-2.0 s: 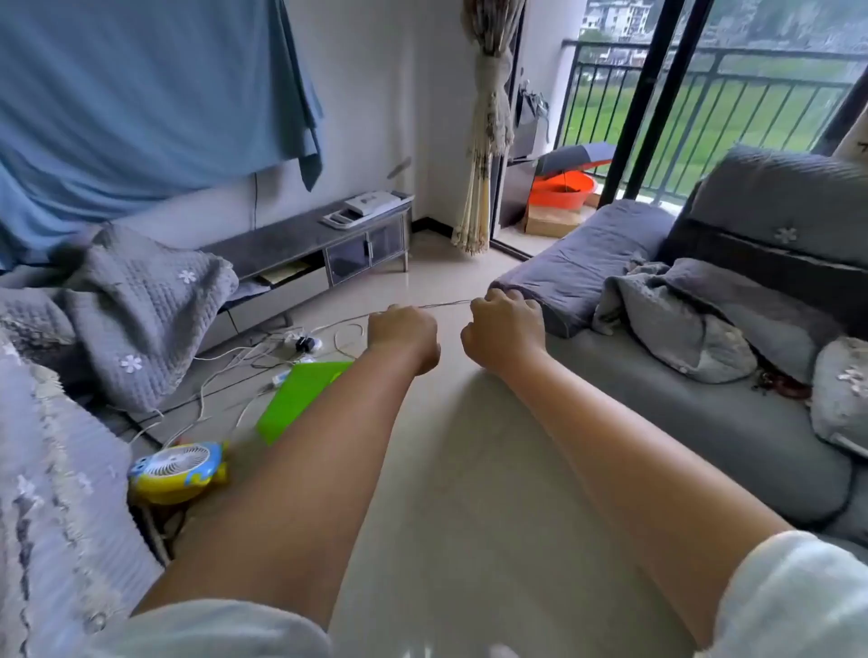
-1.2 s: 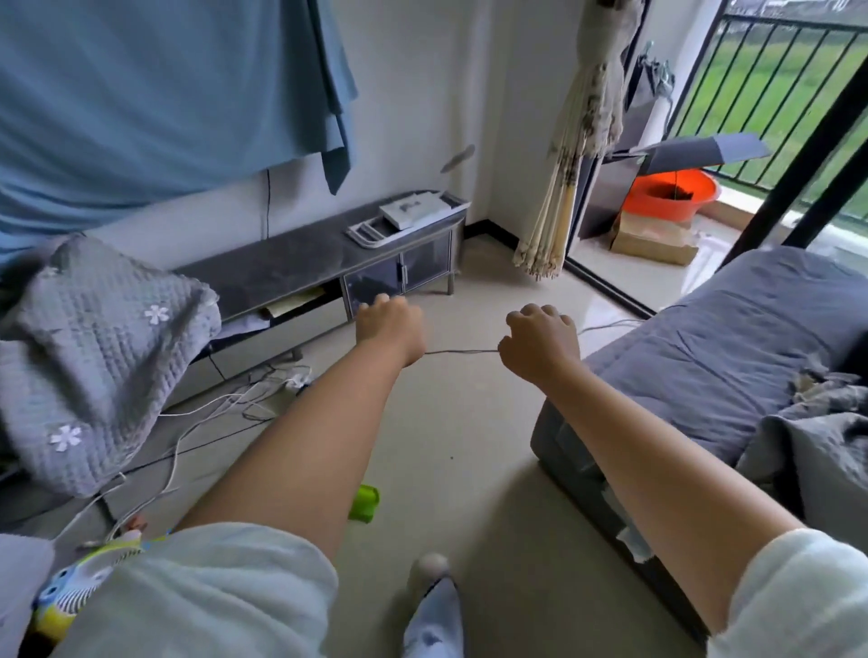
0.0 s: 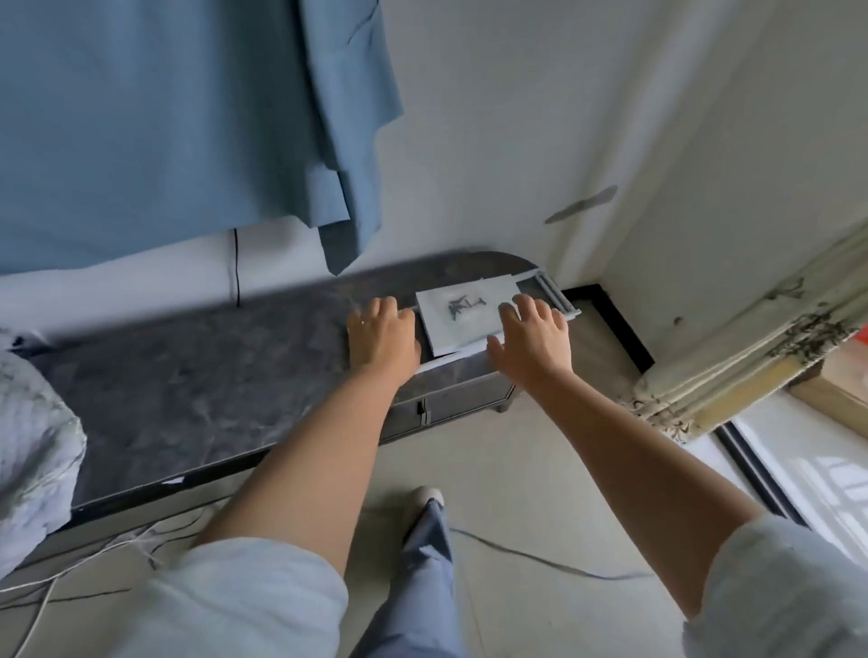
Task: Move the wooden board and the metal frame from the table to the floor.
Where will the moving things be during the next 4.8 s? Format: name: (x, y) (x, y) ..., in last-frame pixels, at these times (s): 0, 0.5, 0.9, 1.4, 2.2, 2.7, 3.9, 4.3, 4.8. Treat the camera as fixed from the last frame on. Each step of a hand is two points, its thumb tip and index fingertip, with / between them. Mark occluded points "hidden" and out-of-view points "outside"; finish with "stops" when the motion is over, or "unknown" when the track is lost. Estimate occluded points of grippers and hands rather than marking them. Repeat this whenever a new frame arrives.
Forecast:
clear plastic bag of screws: (469, 315) (469, 315) (469, 315) (469, 315) (454, 307) (448, 298) (330, 572) outside hidden
white wooden board: (471, 313) (471, 313) (471, 313) (471, 313) (471, 313) (474, 316) (406, 484) outside outside
left hand: (408, 332)/(402, 315) (446, 255)/(439, 249) (463, 291)/(456, 289) (459, 320)/(456, 303) (432, 318)/(429, 325) (431, 313)/(427, 322) (348, 621)/(346, 623) outside unknown
right hand: (491, 333)/(503, 306) (502, 262)/(509, 254) (502, 301)/(507, 294) (512, 314)/(505, 302) (516, 334)/(503, 313) (527, 352)/(517, 340) (416, 432)/(401, 436) outside outside

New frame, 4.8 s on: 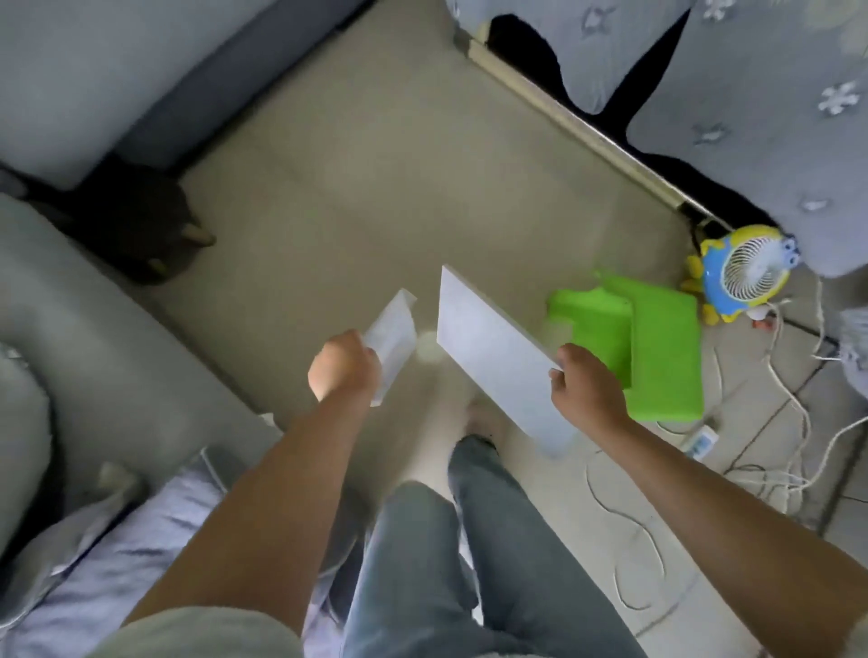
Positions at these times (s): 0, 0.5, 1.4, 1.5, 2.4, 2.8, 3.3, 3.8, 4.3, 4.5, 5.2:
clear plastic bag of screws: (392, 339) (329, 160) (410, 168) (408, 187) (397, 198) stops
white wooden board: (502, 360) (414, 175) (445, 187) (447, 196) (455, 229) stops
left hand: (355, 345)/(354, 346) (299, 161)/(299, 171) (395, 171)/(397, 163) (395, 189)/(399, 186) (494, 147)/(504, 152) (638, 163)/(654, 174) outside outside outside outside outside
right hand: (559, 364)/(562, 364) (447, 176)/(452, 180) (460, 204)/(463, 211) (462, 218)/(464, 225) (518, 175)/(533, 176) (650, 207)/(654, 240) outside outside outside outside outside

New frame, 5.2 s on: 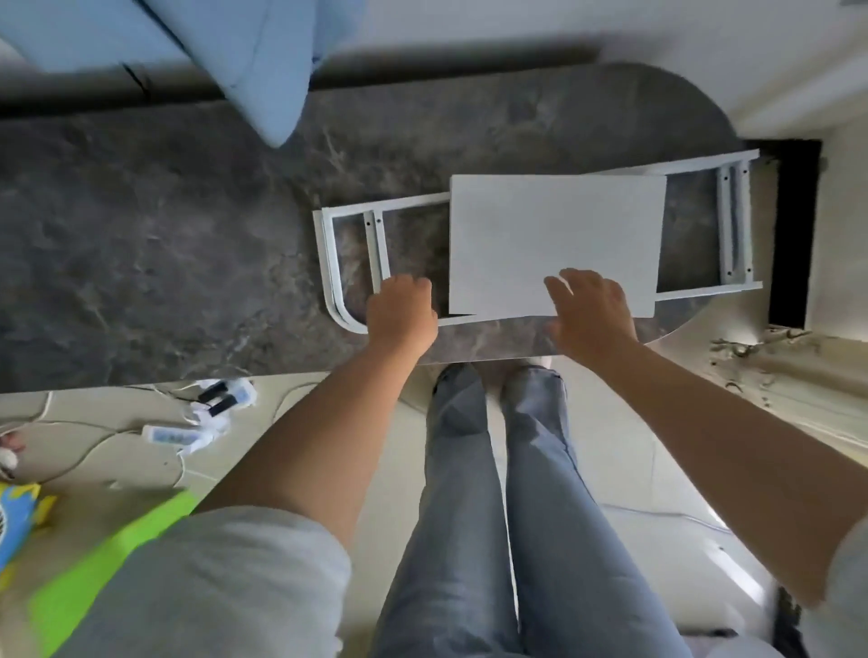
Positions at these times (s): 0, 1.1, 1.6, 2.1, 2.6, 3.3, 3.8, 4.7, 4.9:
white wooden board: (553, 244) (552, 242) (562, 231) (595, 182) (567, 161) (210, 614) outside outside outside
white wooden board: hidden (504, 306) (504, 306) (535, 255) (513, 274) outside outside outside outside
left hand: (421, 299)/(417, 293) (417, 361)/(426, 346) (440, 328)/(436, 318) (478, 277)/(452, 286) (446, 296)/(434, 332) outside outside outside outside
right hand: (556, 315)/(551, 275) (588, 291)/(571, 267) (598, 292)/(581, 266) (643, 216)/(629, 198) (632, 167)/(625, 138) (251, 612)/(219, 588) outside outside outside

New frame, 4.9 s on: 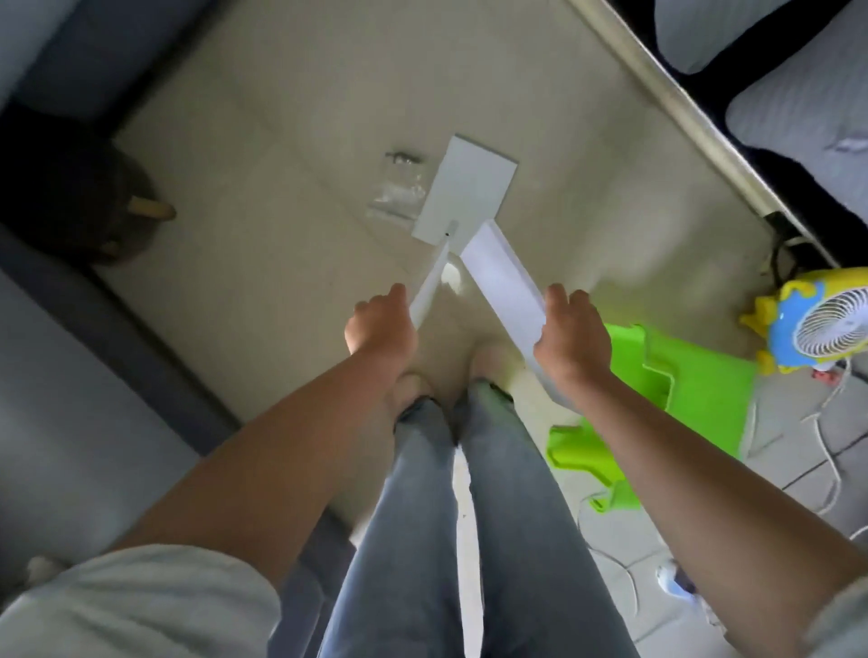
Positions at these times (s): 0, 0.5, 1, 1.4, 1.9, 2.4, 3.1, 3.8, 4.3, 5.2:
white wooden board: (513, 296) (547, 205) (525, 224) (482, 213) (498, 200) stops
white wooden board: (427, 289) (459, 210) (455, 215) (442, 273) stops
left hand: (392, 311)/(392, 297) (435, 170)/(442, 166) (451, 159)/(450, 148) (443, 183)/(443, 182) (449, 186)/(448, 186) (535, 134)/(547, 130) (769, 585)/(780, 572) outside outside outside
right hand: (550, 328)/(554, 297) (567, 191)/(571, 181) (537, 217)/(543, 214) (501, 211)/(509, 201) (505, 233)/(504, 233) (600, 163)/(602, 155) outside outside outside outside

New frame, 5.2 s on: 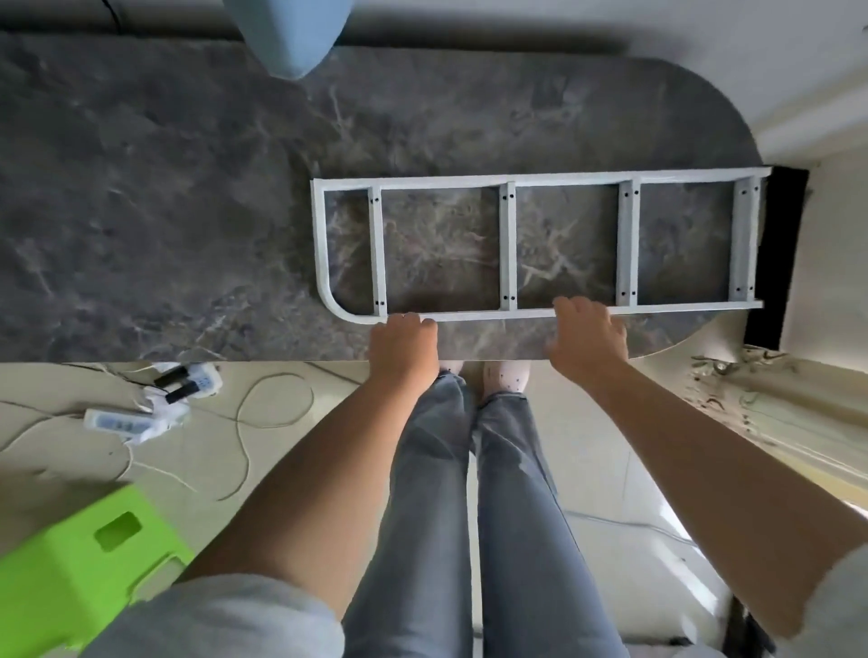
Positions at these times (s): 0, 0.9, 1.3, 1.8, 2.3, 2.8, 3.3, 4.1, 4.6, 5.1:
white metal ladder frame: (536, 246) (559, 222) (572, 215) (477, 298) (316, 639) outside outside outside outside outside
white metal ladder frame: (532, 250) (528, 246) (509, 275) (360, 401) outside outside outside outside outside outside
left hand: (421, 332)/(422, 329) (412, 365)/(422, 344) (415, 372)/(416, 352) (359, 539)/(346, 525) outside outside outside outside outside outside
right hand: (558, 336)/(559, 301) (547, 293)/(544, 281) (558, 288)/(567, 287) (494, 378)/(492, 349) outside outside outside outside outside outside

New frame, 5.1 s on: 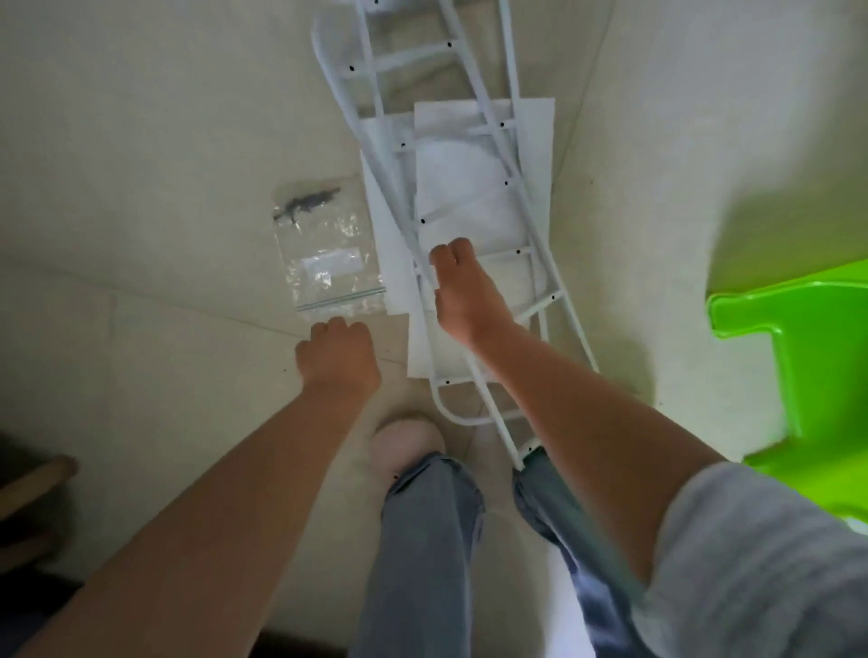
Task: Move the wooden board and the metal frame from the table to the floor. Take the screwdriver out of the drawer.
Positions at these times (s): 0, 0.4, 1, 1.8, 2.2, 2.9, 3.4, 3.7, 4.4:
white metal ladder frame: (461, 217) (441, 206) (473, 171) (473, 171) hidden hidden hidden hidden hidden
left hand: (351, 352)/(352, 332) (470, 353)/(480, 315) unknown
right hand: (451, 291)/(435, 263) (595, 337)/(574, 309) outside unknown

